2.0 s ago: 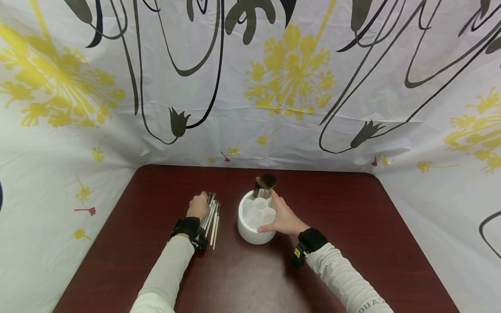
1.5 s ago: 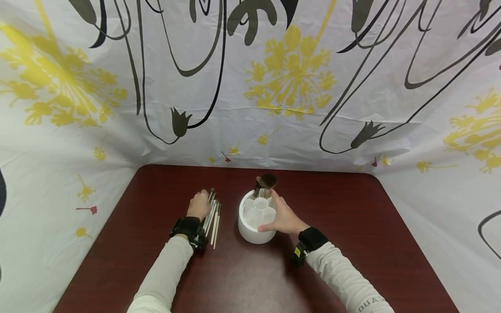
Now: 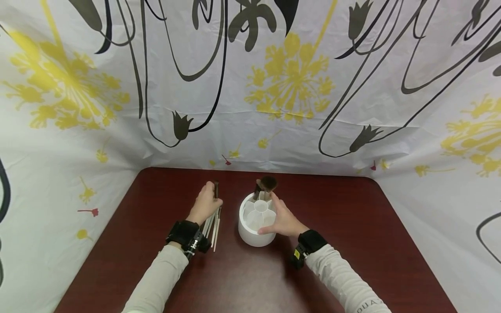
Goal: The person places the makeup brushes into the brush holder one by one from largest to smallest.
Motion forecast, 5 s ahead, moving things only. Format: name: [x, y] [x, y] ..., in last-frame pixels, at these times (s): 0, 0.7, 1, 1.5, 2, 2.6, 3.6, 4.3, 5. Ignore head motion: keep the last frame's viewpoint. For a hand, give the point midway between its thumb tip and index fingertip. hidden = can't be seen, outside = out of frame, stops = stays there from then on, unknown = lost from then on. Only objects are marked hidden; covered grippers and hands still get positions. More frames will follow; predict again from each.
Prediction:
flat dark-bristled makeup brush: [216, 201] [226, 194] [228, 190] [233, 186] [238, 185] [242, 185] [247, 192] [249, 197] [249, 200]
left hand: [219, 196] [228, 189] [231, 187] [236, 183] [241, 183] [244, 183] [250, 189] [250, 193] [250, 198]

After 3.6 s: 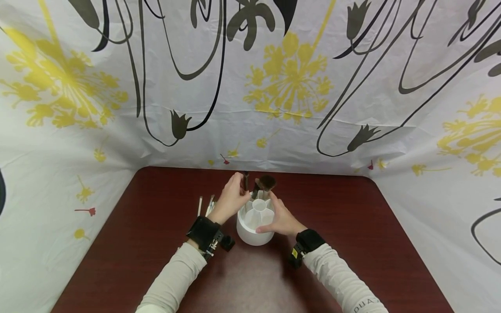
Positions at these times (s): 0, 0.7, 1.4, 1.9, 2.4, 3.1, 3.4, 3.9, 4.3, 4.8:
flat dark-bristled makeup brush: [246, 191] [247, 196] [248, 199] [248, 201] stops
left hand: [249, 188] [249, 193] [248, 197] [249, 200] [249, 202] [238, 198] [225, 196] [205, 195] [198, 200] [203, 205]

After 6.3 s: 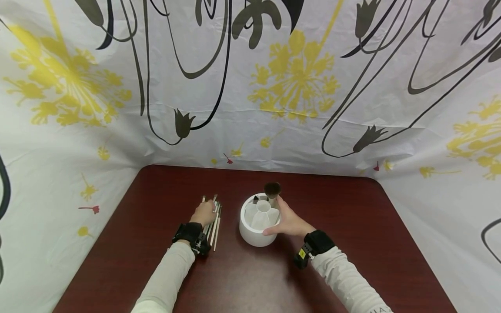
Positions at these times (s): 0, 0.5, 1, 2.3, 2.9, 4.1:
white makeup brush with rounded brown tip: hidden [214, 221] [217, 218] [220, 208] [224, 203] [239, 194]
left hand: [217, 213] [218, 215] [221, 215] [222, 206] [226, 199] [241, 190]

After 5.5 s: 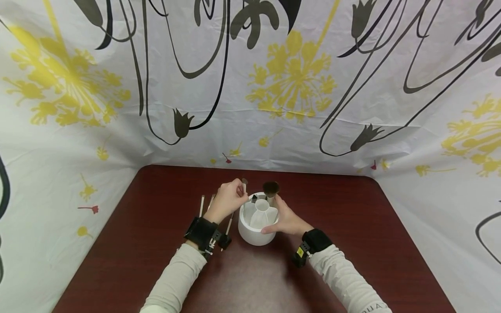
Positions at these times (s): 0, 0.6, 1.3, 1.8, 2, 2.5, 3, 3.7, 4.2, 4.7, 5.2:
left hand: [247, 195] [246, 198] [246, 200] [226, 189] [219, 187] [216, 194] [219, 204] [221, 215] [221, 214] [210, 209] [208, 212]

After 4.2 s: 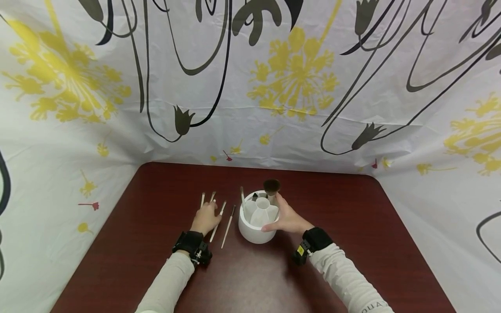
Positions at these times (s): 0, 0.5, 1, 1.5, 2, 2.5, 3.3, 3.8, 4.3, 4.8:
white makeup brush with small angled tip: [210, 205] [210, 205] [209, 209] [210, 209] [210, 207] [213, 204] [220, 200] [226, 198] [231, 194] [238, 192]
left hand: [221, 212] [210, 207] [209, 210] [211, 212] [210, 212] [216, 206] [222, 203] [227, 202] [232, 199] [239, 198]

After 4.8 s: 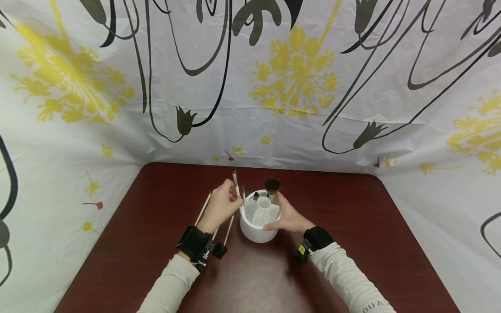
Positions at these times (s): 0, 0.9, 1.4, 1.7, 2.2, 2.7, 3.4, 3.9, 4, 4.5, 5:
white makeup brush with small angled tip: [239, 191] [244, 196] [244, 197] [244, 199] [245, 201] [247, 206] stops
left hand: [240, 197] [245, 197] [245, 199] [245, 201] [246, 205] [245, 207] [233, 200] [222, 198] [221, 199] [218, 207] [217, 211]

